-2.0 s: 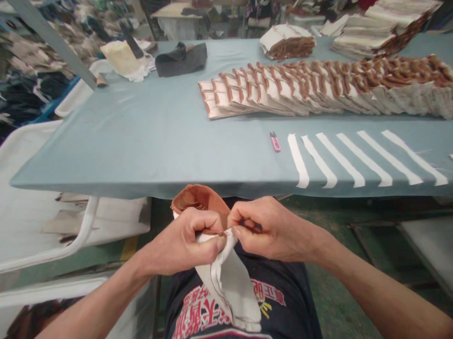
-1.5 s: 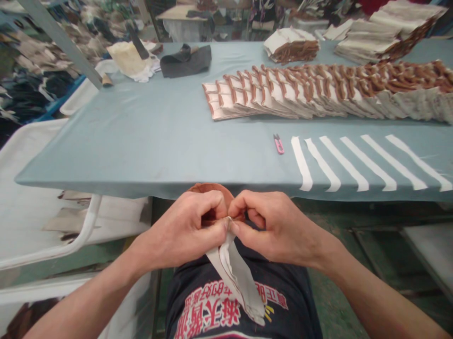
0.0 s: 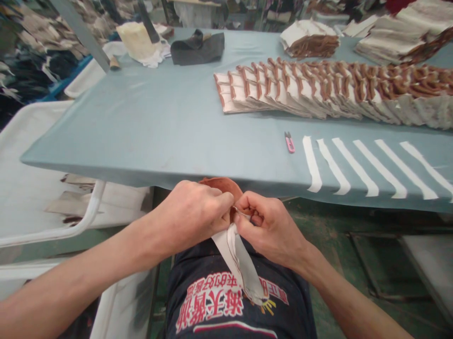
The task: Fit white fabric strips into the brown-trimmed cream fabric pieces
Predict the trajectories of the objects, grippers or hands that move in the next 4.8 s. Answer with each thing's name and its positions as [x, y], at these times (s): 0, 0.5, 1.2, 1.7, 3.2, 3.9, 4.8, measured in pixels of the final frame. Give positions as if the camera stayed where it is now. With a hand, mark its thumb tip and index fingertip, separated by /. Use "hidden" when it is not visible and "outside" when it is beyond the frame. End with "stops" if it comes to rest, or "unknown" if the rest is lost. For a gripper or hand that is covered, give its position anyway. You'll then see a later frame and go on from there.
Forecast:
brown-trimmed cream fabric piece: [231, 243] [233, 241] [236, 246] [237, 243] [240, 233] [243, 233] [246, 238]
left hand: [221, 208]/[217, 219] [223, 220]/[225, 228] [235, 226]/[231, 231] [225, 218]/[226, 230] [232, 217]/[238, 214] [241, 212]/[236, 225] [242, 215]/[242, 222]
right hand: [239, 218]/[243, 223] [236, 226]/[243, 230] [240, 230]/[251, 235] [239, 227]/[243, 231] [246, 221]/[247, 223] [255, 220]/[256, 226] [252, 225]/[257, 229]

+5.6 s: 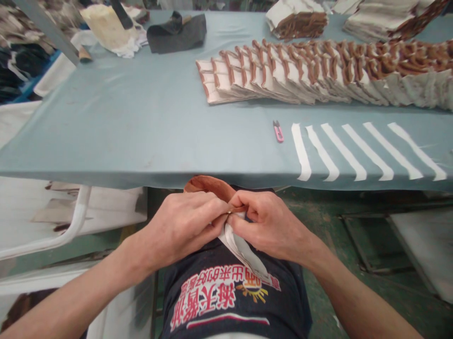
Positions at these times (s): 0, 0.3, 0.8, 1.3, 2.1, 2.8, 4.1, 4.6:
brown-trimmed cream fabric piece: [229, 235] [230, 235] [235, 236] [233, 236] [231, 239] [231, 246] [233, 235] [232, 235]
left hand: [222, 214]/[221, 223] [222, 222]/[228, 221] [227, 222]/[237, 216] [217, 221]/[225, 221] [221, 218]/[216, 230] [228, 221]/[215, 231] [231, 206]/[219, 229] [238, 214]/[214, 227]
right hand: [234, 219]/[234, 225] [238, 221]/[237, 224] [239, 216]/[241, 222] [235, 219]/[240, 225] [237, 222]/[240, 228] [238, 225]/[243, 234] [238, 218]/[246, 230] [238, 213]/[241, 227]

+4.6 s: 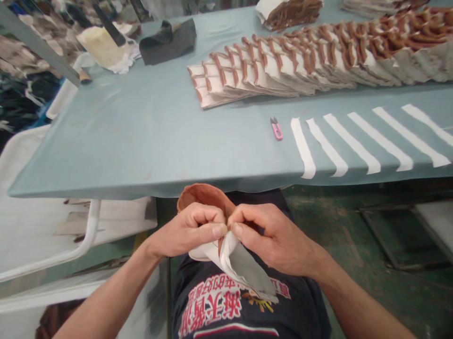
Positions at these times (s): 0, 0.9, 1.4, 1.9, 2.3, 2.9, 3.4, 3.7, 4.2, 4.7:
brown-trimmed cream fabric piece: [226, 250] [216, 237] [198, 229] [205, 218] [234, 210] hidden hidden hidden [250, 220] [250, 246]
white fabric strip: [304, 148] [304, 148] [304, 148] [304, 148] [304, 148] [304, 148] [297, 150] [294, 140] [265, 185] [260, 212]
right hand: [233, 225]/[237, 240] [256, 246]/[257, 250] [221, 236]/[221, 218] [223, 219]/[230, 226] [248, 221]/[252, 233] [288, 178]/[290, 185] [297, 121]/[296, 126] [297, 122]/[295, 128] [280, 178]/[276, 187] [268, 215]/[267, 211]

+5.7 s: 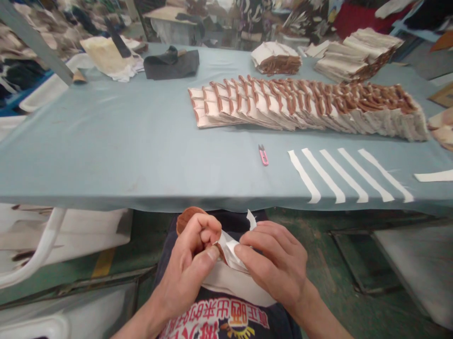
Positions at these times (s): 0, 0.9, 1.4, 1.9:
brown-trimmed cream fabric piece: [223, 268] [229, 262] [239, 253] [242, 270]
white fabric strip: [237, 248] [266, 222] [282, 208] [277, 214]
left hand: [218, 243]/[216, 238] [238, 235]/[239, 229] [262, 237]/[264, 217] [274, 256]/[250, 266]

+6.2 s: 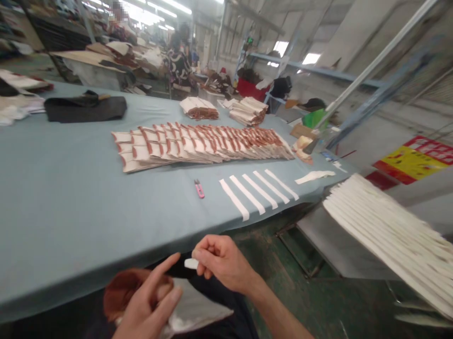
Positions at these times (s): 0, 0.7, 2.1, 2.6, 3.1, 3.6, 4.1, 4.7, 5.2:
brown-trimmed cream fabric piece: [173, 303] [175, 320] [154, 301] [156, 302] [158, 304] [181, 326] [171, 335] [176, 338] outside
white fabric strip: [193, 264] [188, 287] [190, 238] [170, 177] stops
white fabric strip: [235, 200] [235, 200] [235, 200] [235, 200] [233, 204] [202, 273] [194, 286] [186, 293] [179, 299]
left hand: [179, 280]/[176, 258] [188, 292]/[184, 315] [138, 275]/[140, 293] unknown
right hand: [190, 254]/[196, 261] [204, 246]/[201, 271] [185, 227]/[189, 238] [220, 178]/[225, 174] [221, 192]/[224, 195] [203, 270]/[206, 283] [194, 307]/[199, 300] [177, 290]/[177, 303] [176, 277]/[174, 296]

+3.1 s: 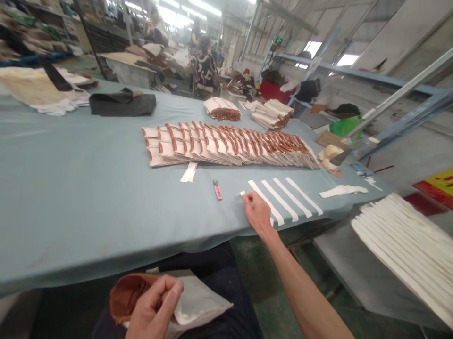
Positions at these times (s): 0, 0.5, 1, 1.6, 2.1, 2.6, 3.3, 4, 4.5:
brown-trimmed cream fabric piece: [176, 301] [200, 332] outside outside outside outside [156, 337] outside outside
white fabric strip: [252, 209] [221, 279] [213, 291] [205, 297] [198, 302] [190, 292] [185, 308] [189, 318] [190, 317]
left hand: [188, 276]/[181, 300] [215, 293]/[220, 287] [209, 296]/[206, 320] [200, 312]/outside [194, 311]/[190, 335] [188, 308]/[187, 329] [154, 325]/outside [175, 313]/outside [176, 311]/outside
right hand: [240, 195]/[243, 198] [224, 278]/[226, 291] [215, 315]/[219, 309] [198, 293]/[197, 307] [199, 281]/[194, 299] [187, 290]/[184, 299] [182, 301]/[182, 313] [183, 322]/[189, 333] [183, 318]/[192, 327]

